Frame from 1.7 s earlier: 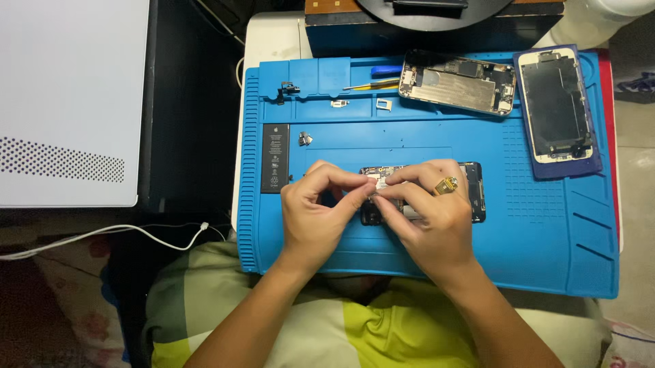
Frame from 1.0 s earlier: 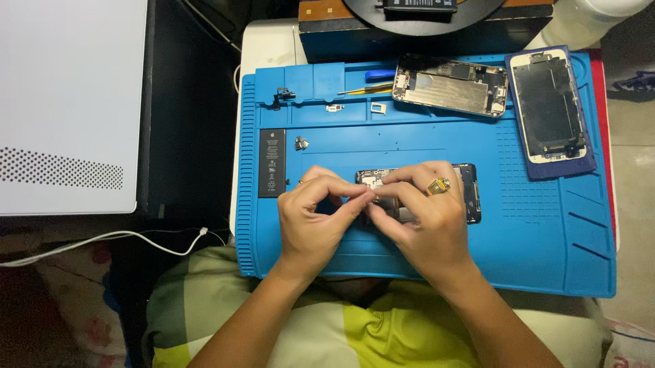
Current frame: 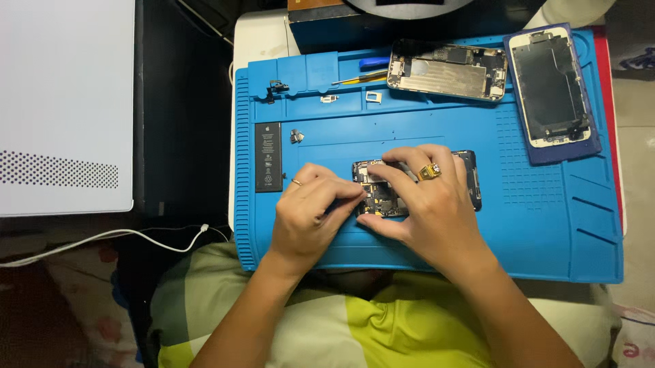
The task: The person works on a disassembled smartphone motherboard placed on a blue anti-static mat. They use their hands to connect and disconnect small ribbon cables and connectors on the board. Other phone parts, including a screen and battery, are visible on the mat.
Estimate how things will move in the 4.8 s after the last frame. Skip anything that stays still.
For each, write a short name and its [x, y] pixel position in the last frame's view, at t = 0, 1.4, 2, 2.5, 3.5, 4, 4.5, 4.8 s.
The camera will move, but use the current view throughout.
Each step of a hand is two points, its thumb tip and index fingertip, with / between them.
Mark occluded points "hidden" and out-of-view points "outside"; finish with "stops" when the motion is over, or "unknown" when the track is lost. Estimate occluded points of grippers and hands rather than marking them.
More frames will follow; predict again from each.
left hand: [364, 198]/[359, 195] [364, 202]/[368, 199] [372, 206]/[369, 202] [370, 204]/[369, 200] [361, 203]/[373, 202] [369, 203]/[364, 195] [366, 202]/[372, 197] [367, 202]/[373, 190]

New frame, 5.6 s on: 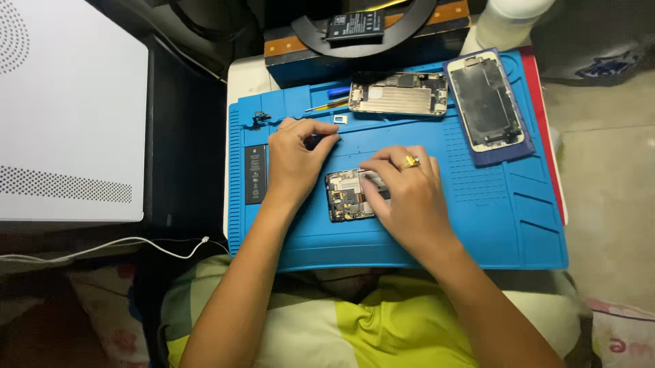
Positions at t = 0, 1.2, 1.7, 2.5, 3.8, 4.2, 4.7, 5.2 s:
small dark precision screwdriver: [312, 141] hidden hidden [297, 184] [307, 188] [309, 192] [305, 187] [303, 187]
left hand: [336, 140]/[338, 132] [335, 189]/[329, 186] [335, 190]/[329, 188] [312, 176]/[315, 177] [318, 177]/[322, 179] [328, 178]/[327, 179] [323, 173]/[326, 175] [324, 174]/[327, 173]
right hand: [366, 186]/[365, 175] [346, 191]/[346, 191] [347, 191]/[345, 193] [331, 209]/[331, 193] stops

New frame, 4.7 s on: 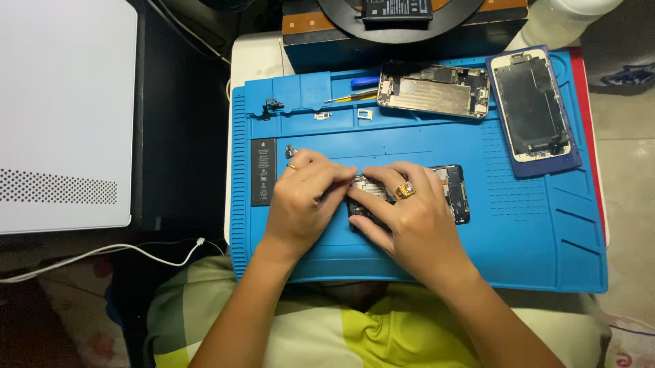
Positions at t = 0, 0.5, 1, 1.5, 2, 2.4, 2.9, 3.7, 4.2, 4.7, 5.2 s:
small dark precision screwdriver: [327, 191] [326, 191] [324, 189] [335, 177] [351, 149] [337, 154] [318, 162] hidden hidden hidden hidden
left hand: [348, 176]/[354, 179] [350, 177]/[355, 177] [346, 177]/[353, 175] [345, 179]/[357, 180] [345, 156]/[356, 145] [329, 165]/[340, 156] [341, 160]/[343, 156] [341, 192]/[349, 190] [356, 197]/[359, 196] stops
right hand: [356, 218]/[355, 199] [357, 219]/[356, 200] [354, 222]/[353, 200] [353, 222]/[353, 197] [361, 226]/[368, 189] [361, 227]/[371, 187] [359, 229]/[367, 186] [362, 203]/[366, 190] [366, 199]/[368, 198] stops

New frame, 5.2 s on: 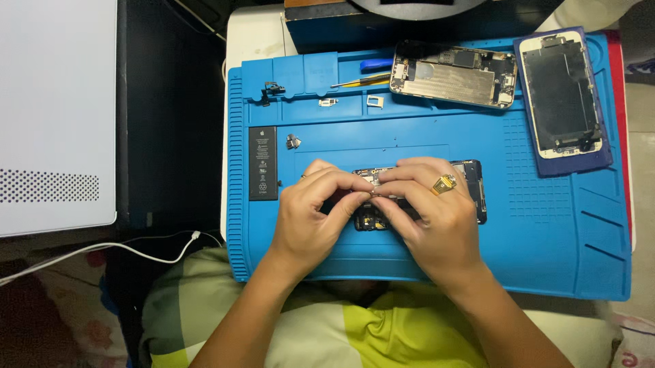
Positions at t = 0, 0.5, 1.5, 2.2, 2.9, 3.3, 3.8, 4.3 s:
left hand: [367, 195]/[369, 195] [366, 197]/[366, 197] [370, 199]/[366, 200] [370, 198]/[367, 201] [367, 198]/[364, 201] [342, 172]/[340, 172] [351, 172]/[348, 172] [353, 172]/[350, 173]
right hand: [375, 197]/[379, 194] [374, 198]/[378, 192] [375, 204]/[388, 205] [376, 201]/[386, 204] [372, 203]/[385, 199] [352, 224]/[358, 188] [353, 221]/[356, 183] [354, 222]/[356, 182]

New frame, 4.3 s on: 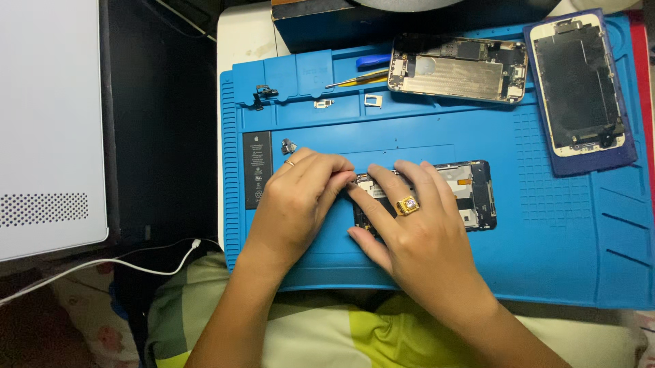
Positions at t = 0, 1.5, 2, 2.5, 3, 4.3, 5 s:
left hand: [350, 178]/[347, 179] [350, 177]/[345, 178] [344, 183]/[350, 186] [350, 203]/[356, 205] [350, 204]/[356, 207] [350, 180]/[350, 178] [350, 179]/[350, 177]
right hand: [354, 229]/[354, 188] [352, 227]/[354, 189] [356, 224]/[353, 191] [361, 215]/[349, 188] [362, 217]/[345, 189] [353, 225]/[354, 189] [353, 224]/[354, 189]

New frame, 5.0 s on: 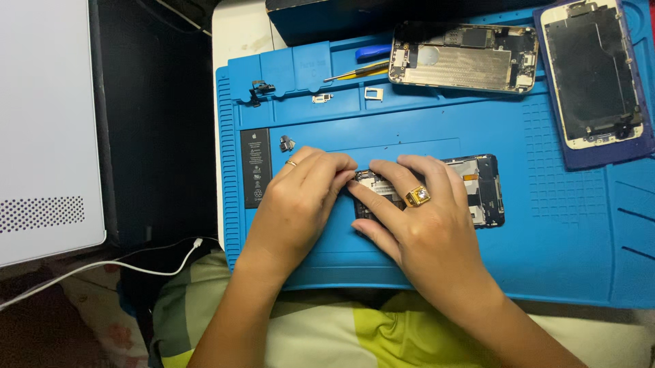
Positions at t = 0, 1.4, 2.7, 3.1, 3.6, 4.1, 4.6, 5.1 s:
left hand: [351, 176]/[350, 174] [346, 171]/[347, 171] [351, 179]/[350, 179] [360, 173]/[370, 168] [358, 177]/[358, 175] [364, 177]/[359, 179] [360, 177]/[359, 175] [356, 175]/[359, 176]

